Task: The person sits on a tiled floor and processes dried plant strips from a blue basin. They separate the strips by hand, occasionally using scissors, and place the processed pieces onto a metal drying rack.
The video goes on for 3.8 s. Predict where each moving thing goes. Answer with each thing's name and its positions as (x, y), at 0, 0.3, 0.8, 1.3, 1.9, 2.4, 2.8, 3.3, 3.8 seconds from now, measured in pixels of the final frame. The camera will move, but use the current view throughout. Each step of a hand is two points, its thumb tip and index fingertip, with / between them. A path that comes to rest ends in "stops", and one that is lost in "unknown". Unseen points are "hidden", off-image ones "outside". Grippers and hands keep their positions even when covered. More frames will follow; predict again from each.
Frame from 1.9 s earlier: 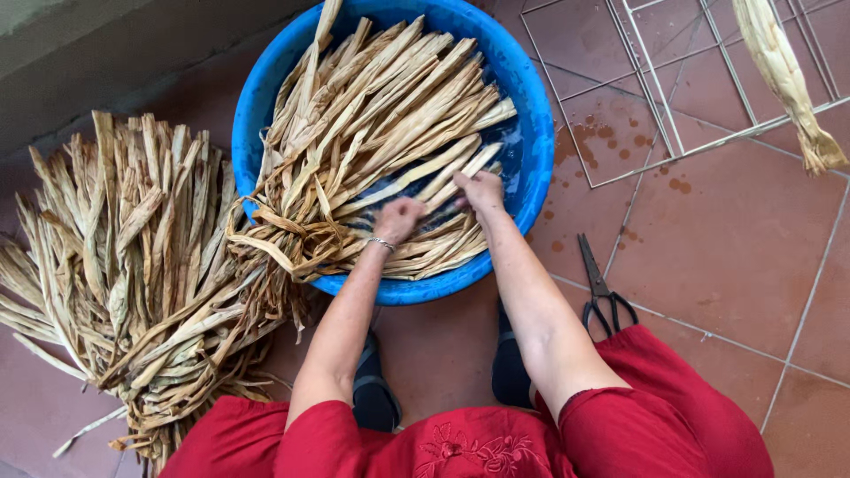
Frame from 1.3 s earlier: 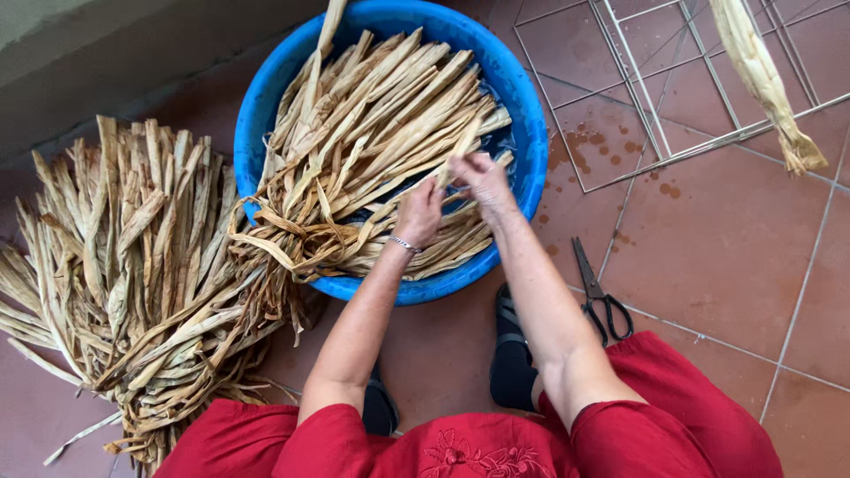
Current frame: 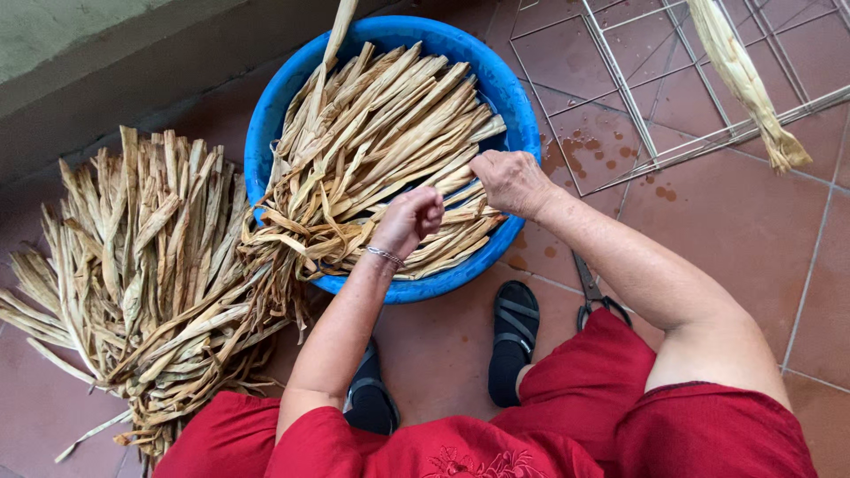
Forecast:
small bunch of dried plant strips: (454, 183) (447, 185) (454, 177) (465, 192) (466, 194) (458, 161) (495, 138) (491, 113) (526, 85)
left hand: (438, 189)/(438, 199) (425, 185)/(419, 169) (430, 183)/(432, 193) (453, 200)/(450, 207) (463, 197)/(463, 188) (442, 176)/(448, 165) (458, 180)/(464, 184) (478, 135)/(484, 121) (532, 84)/(519, 105)
right hand: (486, 174)/(479, 169) (471, 199)/(475, 194) (472, 189)/(476, 184) (483, 188)/(490, 189) (479, 191)/(485, 193) (483, 147)/(475, 127) (540, 67)/(528, 85) (510, 76)/(498, 80) (551, 34)/(536, 43)

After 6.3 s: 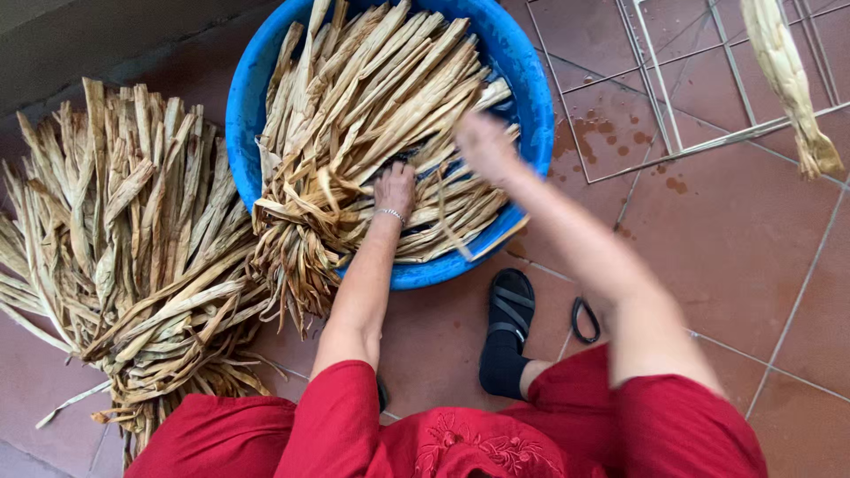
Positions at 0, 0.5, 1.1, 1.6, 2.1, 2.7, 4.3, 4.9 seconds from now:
large tied bundle of dried plant strips: (361, 143) (361, 143) (361, 143) (361, 143) (361, 143) (361, 143) (382, 164) (356, 151)
small bunch of dried plant strips: (458, 199) (446, 179) (473, 200) (481, 186) (532, 130) (532, 143) hidden hidden
left hand: (410, 183)/(410, 176) (406, 161)/(406, 155) (399, 164)/(395, 148) (472, 137)/(475, 136) (529, 144)/(519, 148) (474, 197)/(465, 201) (347, 249)/(280, 189) (225, 195)/(231, 178)
right hand: (458, 132)/(457, 132) (454, 172)/(450, 163) (447, 147)/(442, 155) (480, 122)/(464, 119) (577, 43)/(562, 49) (655, 7)/(641, 8) unknown

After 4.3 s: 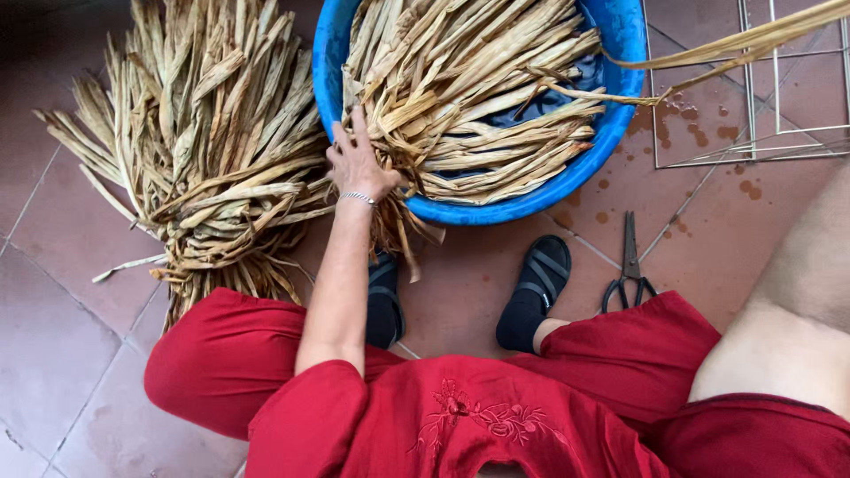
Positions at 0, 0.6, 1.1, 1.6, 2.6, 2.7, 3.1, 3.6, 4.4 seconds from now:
large tied bundle of dried plant strips: (452, 104) (431, 85) (438, 87) stops
small bunch of dried plant strips: hidden hidden (576, 123) (520, 173) (535, 153) (533, 161) (538, 143) (544, 137) (591, 121)
left hand: (400, 179)/(354, 108) (306, 101)/(316, 85) (484, 105)/(482, 103) (481, 135)/(483, 130) (483, 170)/(498, 153) (484, 174)/(499, 157) (503, 158)/(503, 137) (539, 105)/(535, 110) (490, 137)/(483, 140)

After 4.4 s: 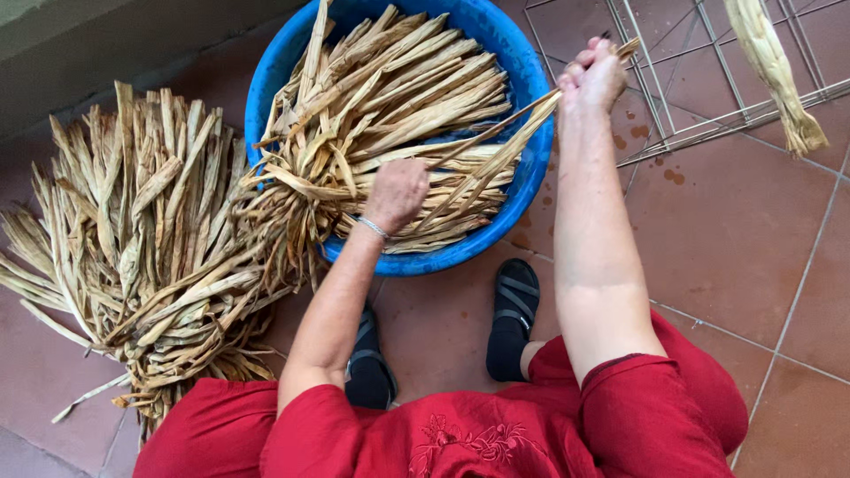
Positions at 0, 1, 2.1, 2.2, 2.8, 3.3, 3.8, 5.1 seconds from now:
small bunch of dried plant strips: (511, 143) (594, 111) (485, 163) (485, 162) (508, 111) (509, 90) (519, 110) hidden
left hand: (421, 178)/(416, 181) (365, 204)/(365, 197) (458, 127)/(457, 122) (467, 129)/(464, 130) (502, 52)/(503, 44) (501, 57)/(494, 76) (466, 153)/(459, 160) (337, 206)/(336, 190)
right hand: (610, 42)/(600, 45) outside/(740, 24) (500, 105)/(487, 108) (494, 98)/(481, 101) (520, 21)/(506, 32) outside (583, 32)/(575, 38) unknown

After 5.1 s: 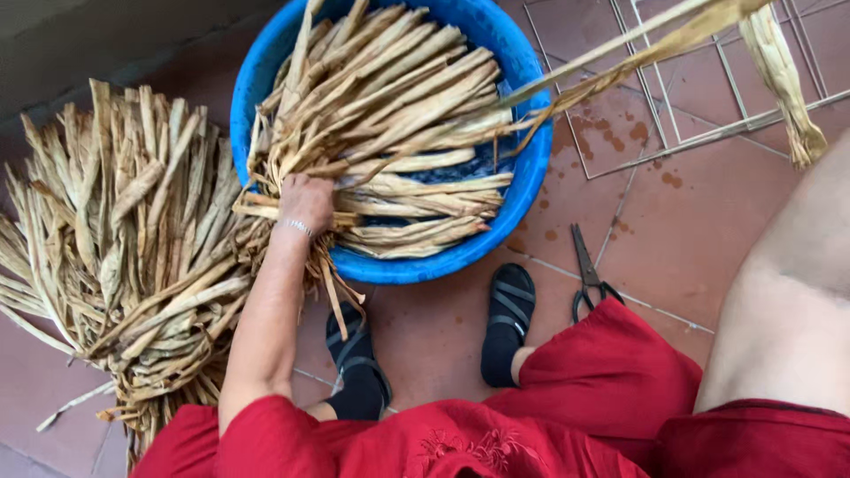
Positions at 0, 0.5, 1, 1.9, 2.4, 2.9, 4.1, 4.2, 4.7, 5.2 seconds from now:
large tied bundle of dried plant strips: (365, 143) (364, 158) (364, 158) (364, 158) (364, 158) (364, 158) (377, 144) (376, 145) (390, 127) (381, 134)
small bunch of dried plant strips: hidden hidden (469, 64) (462, 116) (451, 165) (813, 25) (743, 78) hidden hidden hidden
left hand: (334, 201)/(332, 184) (527, 130)/(507, 70) (401, 104)/(387, 85) (380, 141)/(389, 137) (330, 125)/(334, 118) unknown

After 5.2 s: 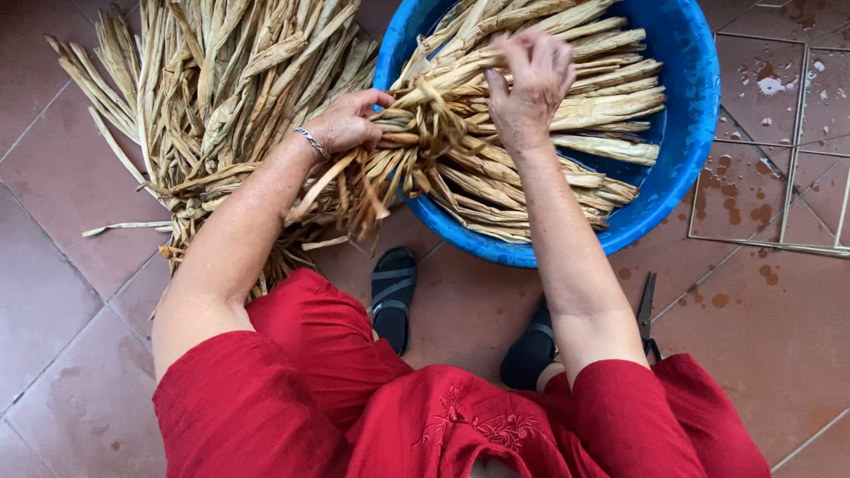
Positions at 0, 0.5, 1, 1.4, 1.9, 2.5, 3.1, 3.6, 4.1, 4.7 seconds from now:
large tied bundle of dried plant strips: (485, 113) (504, 116) (510, 118) (511, 122) (516, 120) (520, 123) (511, 120) (510, 121) (509, 120) (510, 113)
left hand: (374, 141)/(392, 109) (402, 155)/(406, 119) (415, 81)/(399, 67) (419, 179)/(416, 171) (427, 177)/(439, 170) (460, 227)/(447, 200) (453, 168)/(454, 157) (448, 196)/(450, 179) (459, 186)/(460, 186) (442, 140)/(439, 135)
right hand: (492, 73)/(496, 59) (438, 145)/(447, 137) (454, 167)/(458, 162) (457, 169)/(459, 170) (456, 184)/(461, 171) (461, 172)/(469, 174) (480, 187)/(471, 164) (500, 179)/(484, 158) (479, 178)/(483, 163) (481, 171)/(480, 179)

